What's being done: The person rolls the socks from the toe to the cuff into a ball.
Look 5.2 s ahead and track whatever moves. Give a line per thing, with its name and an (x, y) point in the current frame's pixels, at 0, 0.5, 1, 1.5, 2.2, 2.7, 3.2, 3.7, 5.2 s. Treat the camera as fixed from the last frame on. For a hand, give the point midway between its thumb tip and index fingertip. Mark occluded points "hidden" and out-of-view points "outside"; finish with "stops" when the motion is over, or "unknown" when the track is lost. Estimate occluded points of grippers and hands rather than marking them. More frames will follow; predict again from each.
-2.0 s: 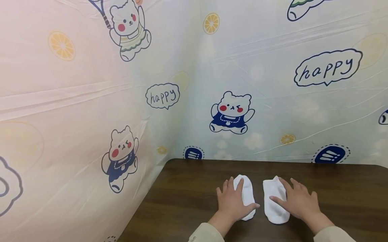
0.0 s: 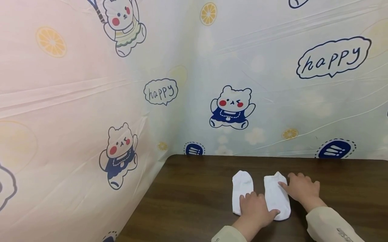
white ankle sock: (276, 196) (276, 196) (276, 196) (276, 196) (278, 197) (278, 196) (278, 193) (277, 190) (255, 188)
left hand: (265, 208) (265, 213) (262, 214) (261, 216) (261, 216) (263, 211) (263, 209) (261, 207) (240, 208)
right hand: (280, 182) (281, 184) (282, 187) (282, 188) (283, 188) (283, 187) (284, 183) (283, 180) (260, 175)

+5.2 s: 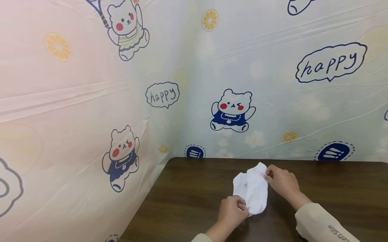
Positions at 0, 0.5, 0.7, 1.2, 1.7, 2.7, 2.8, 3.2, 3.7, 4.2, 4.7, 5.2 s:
white ankle sock: (256, 190) (250, 190) (248, 191) (244, 192) stops
left hand: (242, 210) (235, 211) (232, 211) (229, 212) (227, 211) (228, 212) (228, 212) (228, 212) (228, 209) (226, 205) (226, 204) (227, 207)
right hand: (261, 177) (255, 178) (253, 178) (248, 180) (246, 180) (247, 184) (247, 183) (248, 183) (248, 183) (250, 181) (249, 186) (250, 190)

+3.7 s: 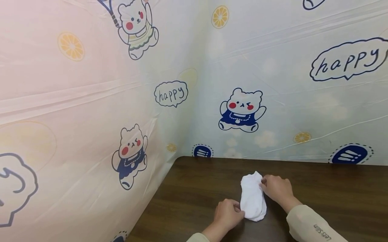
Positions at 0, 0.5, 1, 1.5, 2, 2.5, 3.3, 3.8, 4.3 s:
left hand: (237, 211) (235, 207) (235, 206) (236, 209) (240, 212) (241, 213) (245, 216) stops
right hand: (257, 185) (259, 183) (259, 188) (260, 193) (258, 201) (258, 208) (257, 216) (257, 214) (254, 214)

